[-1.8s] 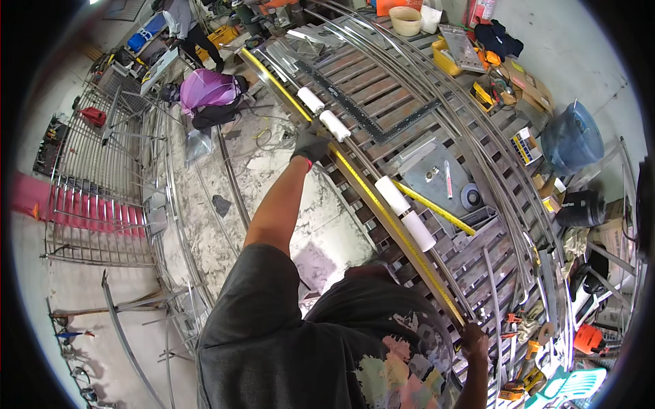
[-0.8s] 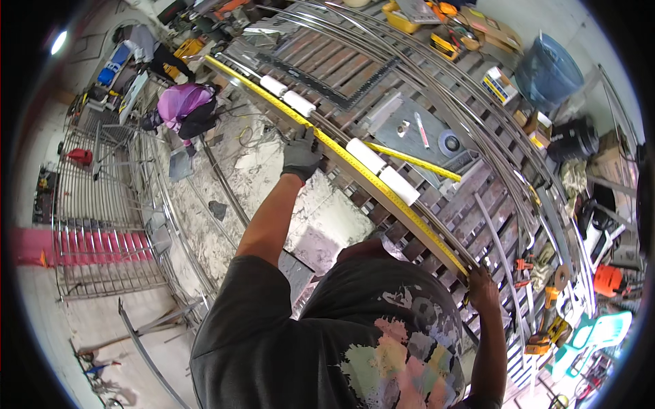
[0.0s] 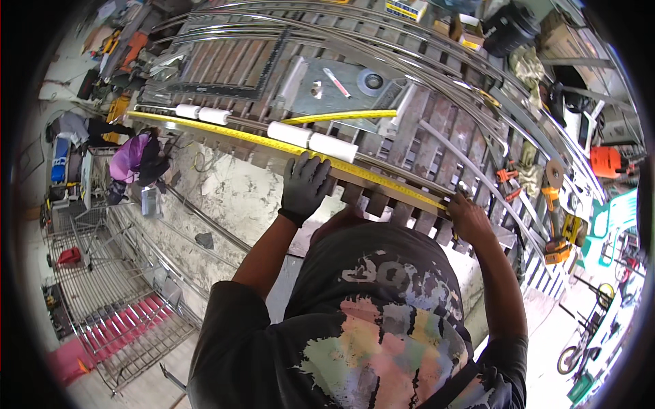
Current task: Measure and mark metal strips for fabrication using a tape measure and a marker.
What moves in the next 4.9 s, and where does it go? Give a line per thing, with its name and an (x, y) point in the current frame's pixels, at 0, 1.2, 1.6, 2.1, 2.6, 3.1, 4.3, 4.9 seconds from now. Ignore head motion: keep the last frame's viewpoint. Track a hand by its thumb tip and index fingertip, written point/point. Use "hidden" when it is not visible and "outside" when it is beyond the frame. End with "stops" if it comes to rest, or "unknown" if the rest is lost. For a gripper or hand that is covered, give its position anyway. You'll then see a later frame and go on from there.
yellow and black tape measure: (453, 214) (463, 235) (511, 259) (519, 253) (510, 254) (509, 247) (508, 257) (508, 258)
red and white marker: (337, 83) (337, 83) (337, 83) (337, 83) (337, 83) (337, 83) (476, 323) (499, 249)
left hand: (327, 180)/(327, 162) (324, 175)/(325, 160) (317, 175)/(322, 159) (315, 174)/(321, 158) (322, 176)/(327, 160) (333, 182)/(335, 162) (330, 182)/(333, 162) (319, 173)/(325, 158)
right hand: (455, 214)/(450, 209) (461, 236)/(467, 222) (504, 263)/(512, 245) (513, 251)/(516, 235) (501, 254)/(513, 241) (405, 176)/(404, 163) (393, 391)/(406, 397) (489, 249)/(498, 240)

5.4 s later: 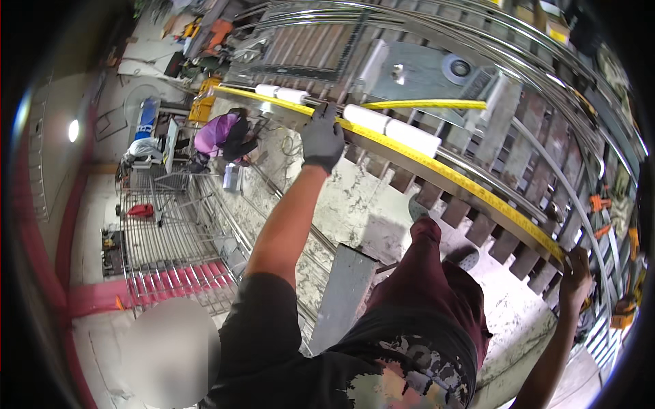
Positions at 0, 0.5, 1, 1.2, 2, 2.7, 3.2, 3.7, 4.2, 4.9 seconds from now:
yellow and black tape measure: (580, 299) (582, 298) (582, 303) (582, 306) (586, 302) (585, 304) (588, 313) (584, 306) (581, 298) (573, 282)
red and white marker: hidden hidden hidden hidden (566, 264) (564, 264) (580, 268) (575, 313) (533, 284) (512, 267)
left hand: (337, 126)/(334, 109) (317, 120)/(317, 105) (314, 126)/(309, 109) (313, 128)/(308, 111) (384, 172)/(389, 154) (482, 223)/(497, 215) (479, 218)/(492, 210) (478, 218)/(487, 207) (474, 220)/(486, 210) (471, 218)/(487, 209)
right hand: (568, 265)/(570, 254) (572, 267)/(574, 255) (573, 268)/(573, 256) (573, 269)/(572, 255) (568, 267)/(568, 255) (558, 262)/(562, 253) (571, 278)/(589, 255) (575, 302)/(584, 288) (521, 259)/(527, 253) (505, 238)/(514, 242)

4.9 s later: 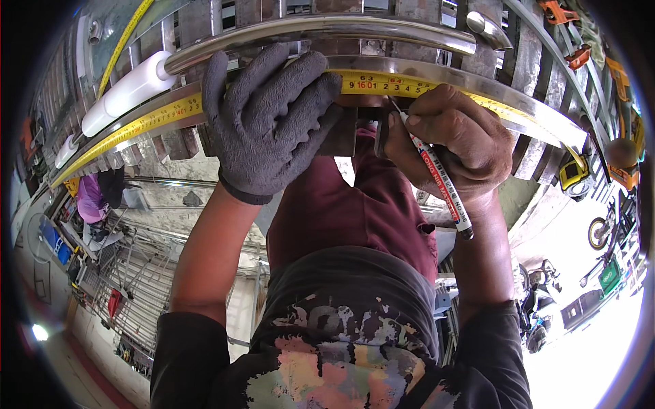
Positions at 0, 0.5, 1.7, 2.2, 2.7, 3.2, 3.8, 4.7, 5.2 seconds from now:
yellow and black tape measure: (574, 176) (573, 173) (571, 171) (571, 168) (572, 168) (571, 168) (584, 193) (561, 235) (440, 230)
red and white marker: (437, 174) (434, 175) (435, 175) (439, 200) (434, 189) (426, 180) (558, 176) (557, 237) (460, 225)
left hand: (314, 109)/(328, 81) (314, 110)/(327, 85) (322, 115)/(320, 75) (327, 115)/(329, 80) (315, 107)/(332, 83) (330, 113)/(330, 84) (314, 95)/(321, 57) (469, 209)/(585, 146) unknown
right hand: (394, 117)/(418, 127) (392, 116)/(415, 128) (394, 119)/(417, 129) (405, 151)/(426, 156) (409, 157)/(408, 151) (399, 149)/(407, 147) (551, 158)/(578, 163) (554, 220)/(577, 222) (372, 212)/(486, 155)

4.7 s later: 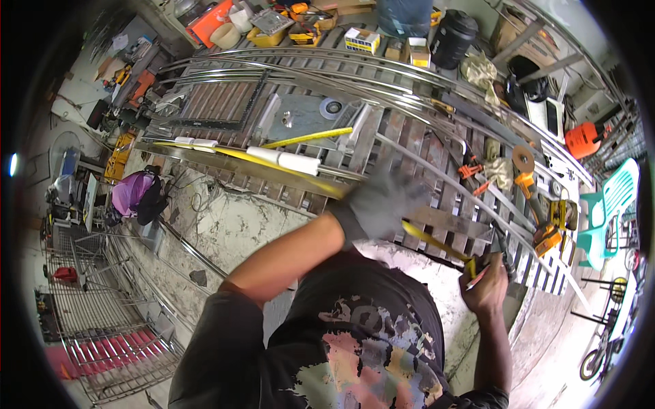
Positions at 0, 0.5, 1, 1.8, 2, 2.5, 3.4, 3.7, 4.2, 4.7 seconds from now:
yellow and black tape measure: (475, 268) (396, 218) (436, 147) (422, 148) stops
red and white marker: (478, 277) (402, 228) (435, 153) (322, 121) (323, 122) (324, 117) (353, 121) (348, 107) (390, 132) (471, 221)
steel try square with black handle: (349, 112) (349, 112) (349, 112) (349, 112) (349, 112) (349, 112) (353, 103) (345, 93) (398, 87) (506, 122)
short yellow measuring tape piece: (308, 137) (308, 137) (308, 137) (308, 137) (308, 137) (308, 137) (306, 136) (310, 142) (346, 183) hidden
left hand: (403, 219)/(427, 192) (223, 312)/(284, 326) (275, 114)/(271, 108) (293, 135)/(298, 127) (301, 124)/(306, 122) (300, 129)/(307, 123) (291, 138)/(297, 122) (282, 143)/(287, 127) (315, 181)/(328, 175) (313, 104)/(317, 83)
right hand: (473, 269)/(486, 261) (375, 232)/(406, 204) (422, 152)/(445, 142) (322, 114)/(331, 105) (325, 118)/(334, 114) (333, 112)/(336, 100) (349, 125)/(368, 118) (339, 111)/(364, 101) (385, 114)/(412, 112) (491, 152)/(522, 184)

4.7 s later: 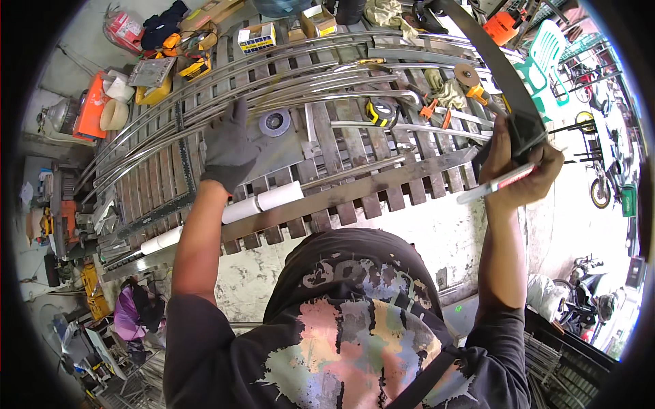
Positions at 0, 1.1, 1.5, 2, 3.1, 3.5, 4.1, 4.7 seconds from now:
red and white marker: (504, 181) (507, 260) (501, 247) (466, 228) (388, 251) (401, 236) (389, 220) (450, 223)
steel try square with black handle: (515, 97) (491, 185) (492, 178) (430, 144) (376, 198) (369, 198) (365, 199) (377, 204)
steel tube with white rollers: (237, 211) (234, 198) stops
left hand: (259, 132)/(251, 108) (325, 161)/(325, 150) (413, 237)/(411, 176) (393, 203)/(408, 176) (367, 180)/(363, 158) (358, 178)/(353, 157) (356, 182)/(354, 163) (362, 177)/(369, 165)
right hand: (497, 117)/(529, 135) (501, 215)/(521, 233) (497, 204)/(517, 223) (441, 208)/(483, 199) (378, 245)/(394, 231) (391, 226)/(404, 208) (374, 213)/(393, 189) (434, 201)/(431, 194)

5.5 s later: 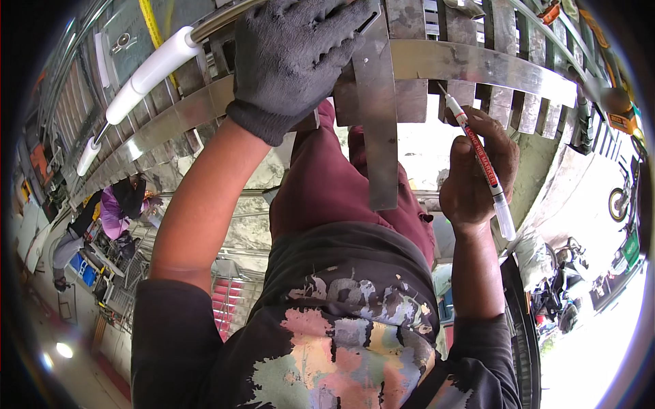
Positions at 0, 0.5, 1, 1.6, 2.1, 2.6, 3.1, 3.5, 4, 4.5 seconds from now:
red and white marker: (480, 160) (462, 125) (452, 102) (454, 105) (455, 107) (458, 106) (453, 105) (445, 99) (445, 124) (461, 160)
right hand: (454, 136)/(469, 116) (432, 110)/(447, 90) (422, 86)/(433, 63) (423, 90)/(434, 67) (426, 91)/(437, 67) (429, 91)/(441, 69) (426, 94)/(442, 72) (417, 87)/(426, 65) (422, 113)/(432, 90) (431, 145)/(440, 126)

